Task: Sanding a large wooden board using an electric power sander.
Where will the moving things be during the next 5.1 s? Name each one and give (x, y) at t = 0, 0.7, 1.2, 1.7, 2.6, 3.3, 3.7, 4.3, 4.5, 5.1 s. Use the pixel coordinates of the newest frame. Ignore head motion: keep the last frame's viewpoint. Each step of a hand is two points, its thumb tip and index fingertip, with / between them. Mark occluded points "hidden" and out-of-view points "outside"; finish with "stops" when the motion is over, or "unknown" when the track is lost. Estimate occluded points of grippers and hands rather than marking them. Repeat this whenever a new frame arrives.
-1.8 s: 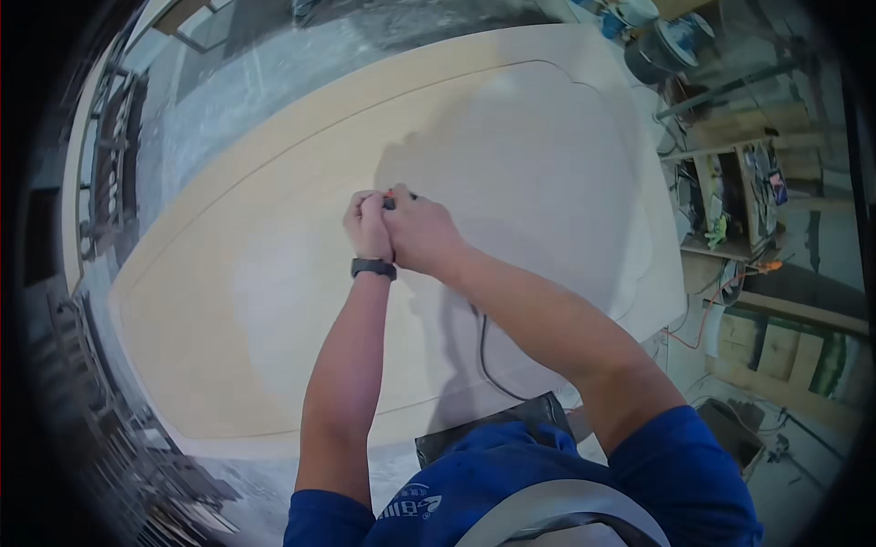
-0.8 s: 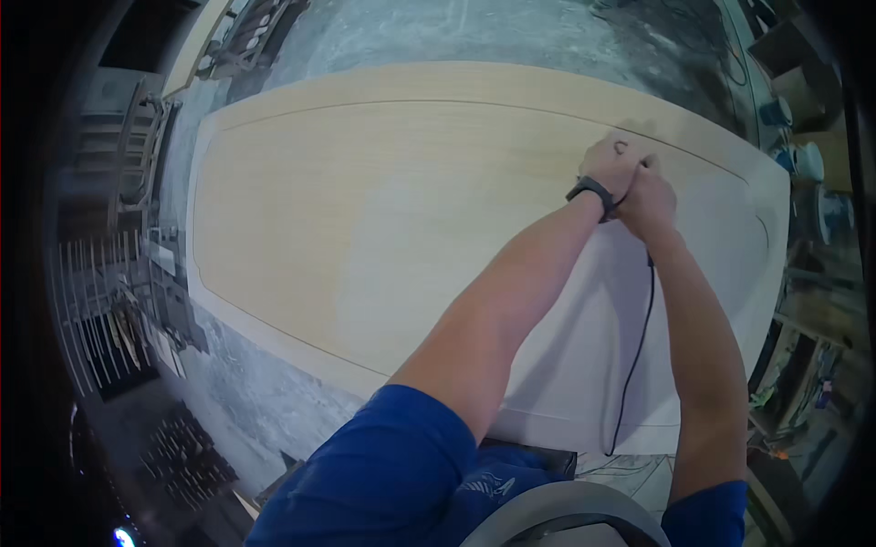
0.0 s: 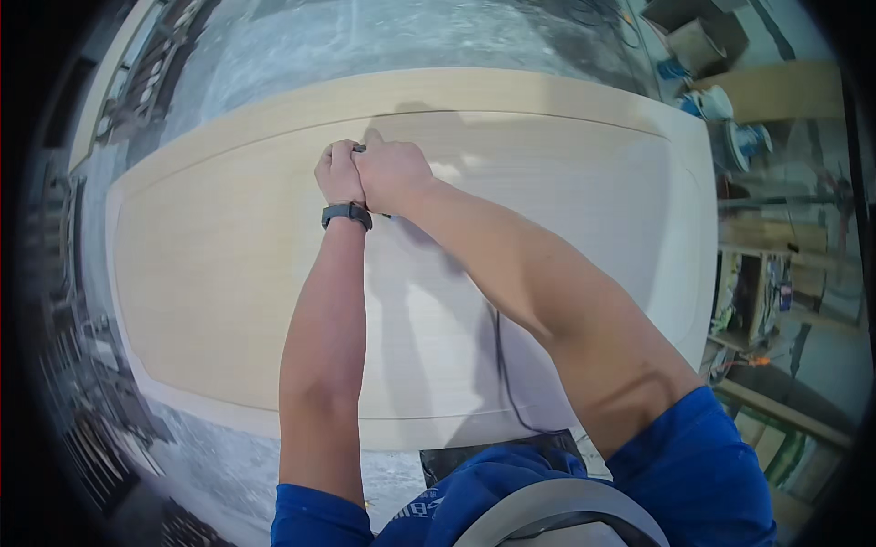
red and black corded power sander: (367, 171) (630, 138) (595, 188) (455, 212) (519, 191) (653, 164) (594, 156) (648, 152) (655, 153) (555, 178)
left hand: (347, 140)/(357, 143) (624, 113)/(606, 113) (383, 328)/(347, 317) (436, 286)/(397, 273) (456, 268)/(416, 256) (494, 238)/(455, 215) (478, 236)/(444, 211) (478, 237)/(444, 211) (478, 239)/(442, 214) (531, 239)/(496, 213)
right hand: (370, 188)/(367, 169) (626, 156)/(617, 113) (612, 201)/(581, 167) (476, 212)/(435, 188) (540, 200)/(504, 171) (666, 182)/(650, 145) (593, 166)/(604, 131) (651, 153)/(656, 119) (661, 152)/(665, 120) (549, 166)/(561, 133)

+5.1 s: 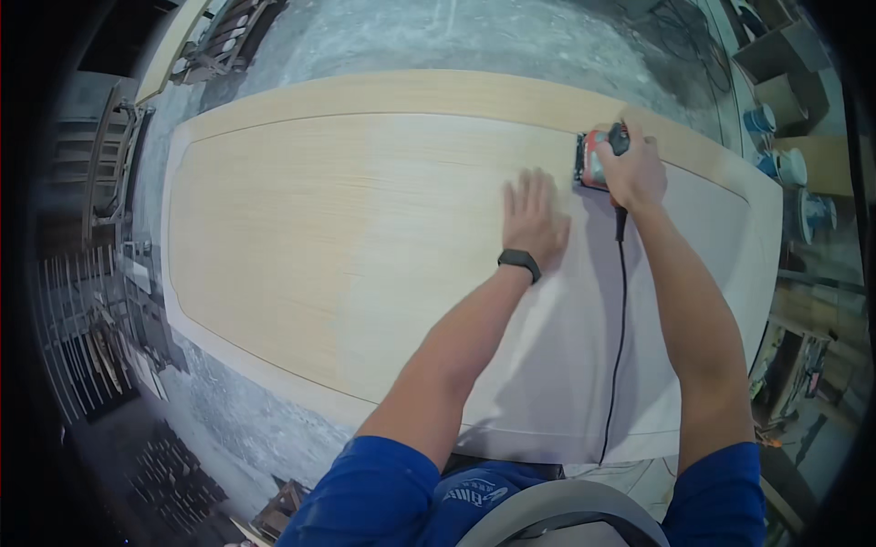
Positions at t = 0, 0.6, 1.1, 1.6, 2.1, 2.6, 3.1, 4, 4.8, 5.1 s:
red and black corded power sander: (602, 159) (396, 109) (537, 114) (690, 180) (667, 262) (424, 351) (308, 325) (364, 337) (237, 286) (225, 281)
left hand: (555, 213)/(530, 172) (390, 239)/(363, 209) (442, 222)/(414, 190) (496, 237)/(476, 189) (575, 228)/(559, 185) (359, 356)/(331, 338) (338, 340)/(314, 325) (328, 346)/(311, 325) (225, 279)/(212, 272) unknown
right hand: (600, 142)/(624, 119) (377, 110)/(399, 80) (523, 105)/(544, 81) (694, 166)/(712, 154) (675, 272)/(700, 234) (441, 371)/(416, 336) (321, 333)/(299, 305) (384, 353)/(355, 331) (245, 293)/(231, 275) (231, 290)/(220, 269)

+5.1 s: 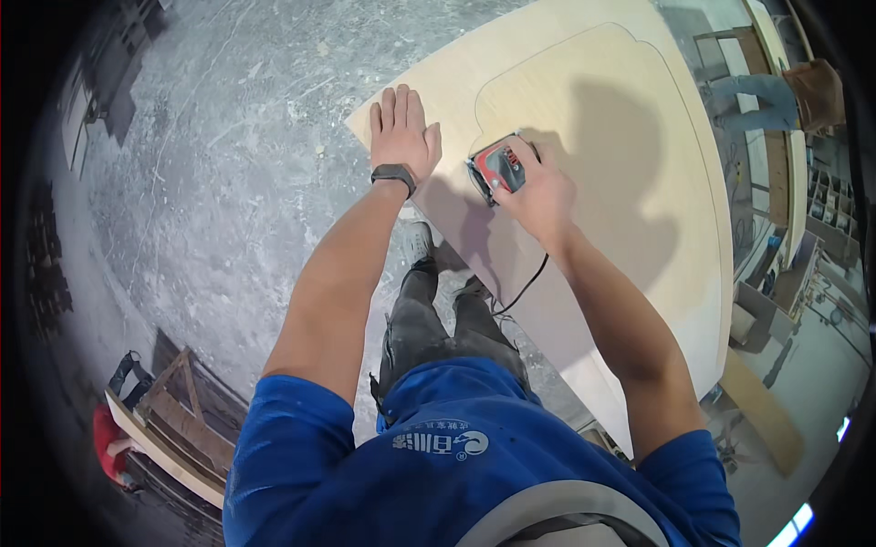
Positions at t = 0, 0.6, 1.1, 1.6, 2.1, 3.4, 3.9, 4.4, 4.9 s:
red and black corded power sander: (501, 168) (552, 190) (526, 186) (553, 153) (567, 172) (639, 378) (623, 331) (593, 188) (595, 128)
right hand: (503, 191)/(510, 145) (556, 193)/(592, 177) (524, 197)/(565, 179) (553, 157)/(596, 154) (565, 165)/(605, 184) (638, 387)/(660, 382) (618, 342)/(648, 331) (587, 198)/(628, 187) (586, 125)/(635, 135)

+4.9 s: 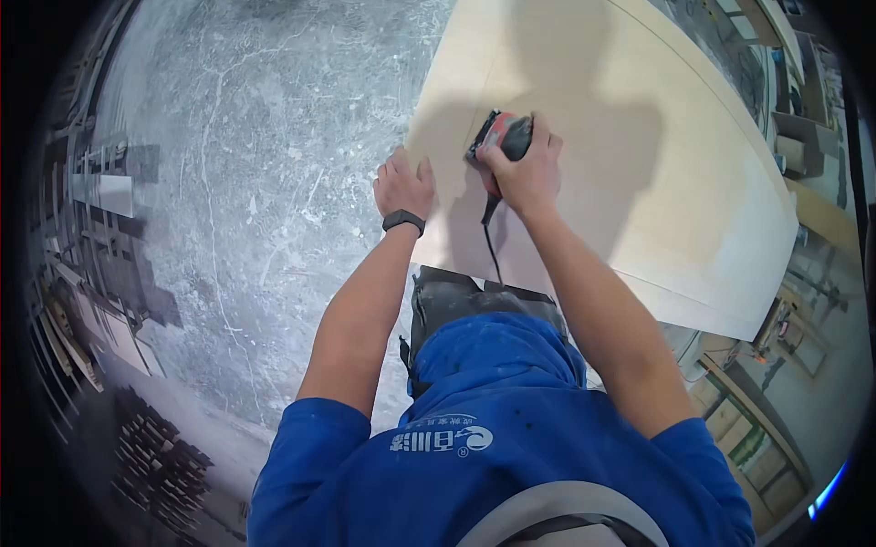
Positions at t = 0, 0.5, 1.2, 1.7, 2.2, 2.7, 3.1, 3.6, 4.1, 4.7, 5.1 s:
red and black corded power sander: (500, 145) (527, 118) (582, 23) (561, 84) (529, 145) (519, 164) (573, 177) (581, 175) (645, 207) (700, 223) (523, 116)
left hand: (425, 161)/(401, 150) (442, 149)/(423, 145) (447, 159)/(429, 152) (452, 147)/(435, 145) (453, 133)/(435, 135) (439, 128)/(421, 131) (429, 125)/(410, 130) (436, 121)/(417, 126) (394, 91)/(365, 73) (381, 114)/(360, 85) (363, 131)/(345, 127)
right hand: (489, 153)/(539, 119) (519, 125)/(560, 96) outside/(621, 18) (560, 56)/(606, 76) (519, 147)/(574, 129) (517, 184)/(546, 141) (574, 197)/(593, 156) (580, 194)/(601, 156) (635, 224)/(658, 196) (704, 240)/(723, 209) (546, 140)/(519, 98)

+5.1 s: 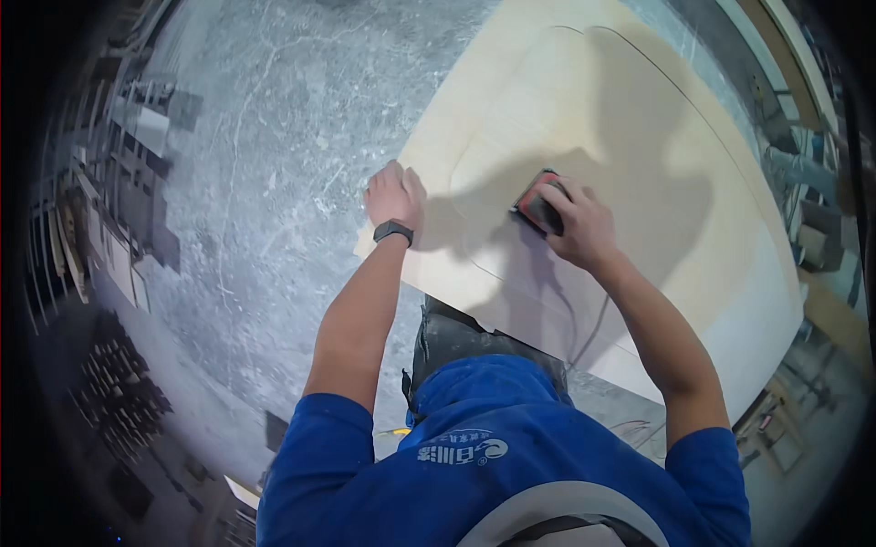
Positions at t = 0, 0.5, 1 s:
red and black corded power sander: (545, 204) (490, 177) (524, 115)
left hand: (409, 173)/(394, 164) (428, 172)/(415, 163) (444, 130)/(434, 125)
right hand: (559, 228)/(545, 188) (509, 210)/(480, 176) (536, 143)/(523, 100)

